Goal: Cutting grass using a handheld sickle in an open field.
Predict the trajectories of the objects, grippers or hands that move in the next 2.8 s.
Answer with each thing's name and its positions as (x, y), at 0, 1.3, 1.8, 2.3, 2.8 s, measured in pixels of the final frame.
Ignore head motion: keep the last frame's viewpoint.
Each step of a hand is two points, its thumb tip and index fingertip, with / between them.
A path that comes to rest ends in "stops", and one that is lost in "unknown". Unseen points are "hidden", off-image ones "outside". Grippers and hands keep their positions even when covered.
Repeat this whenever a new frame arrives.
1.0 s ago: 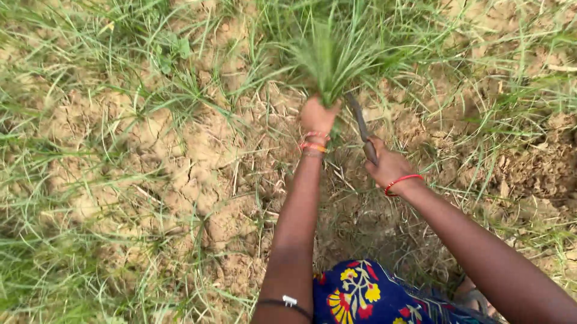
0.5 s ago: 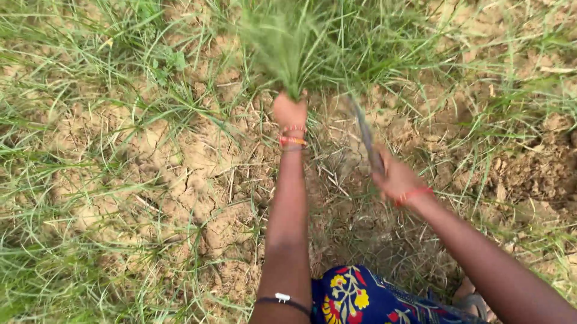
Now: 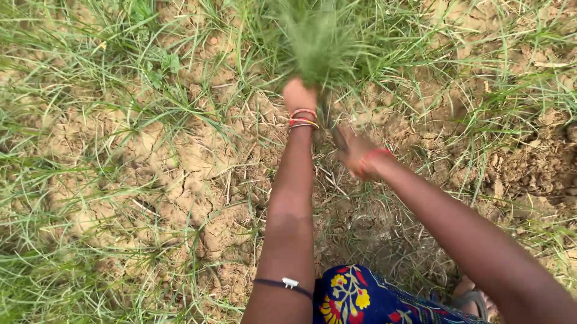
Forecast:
dark metal sickle: (331, 124) (355, 108) (363, 105) (356, 108) (400, 110)
bunch of green grass: (314, 47) (343, 37) (305, 43) (331, 37) (382, 40)
left hand: (313, 80)/(304, 76) (341, 81)/(328, 72) (320, 74)/(307, 75) (335, 78)/(319, 74) (386, 83)/(363, 78)
right hand: (336, 154)/(336, 137) (357, 136)/(361, 126) (366, 137)/(368, 119) (366, 147)/(368, 136) (398, 138)/(400, 126)

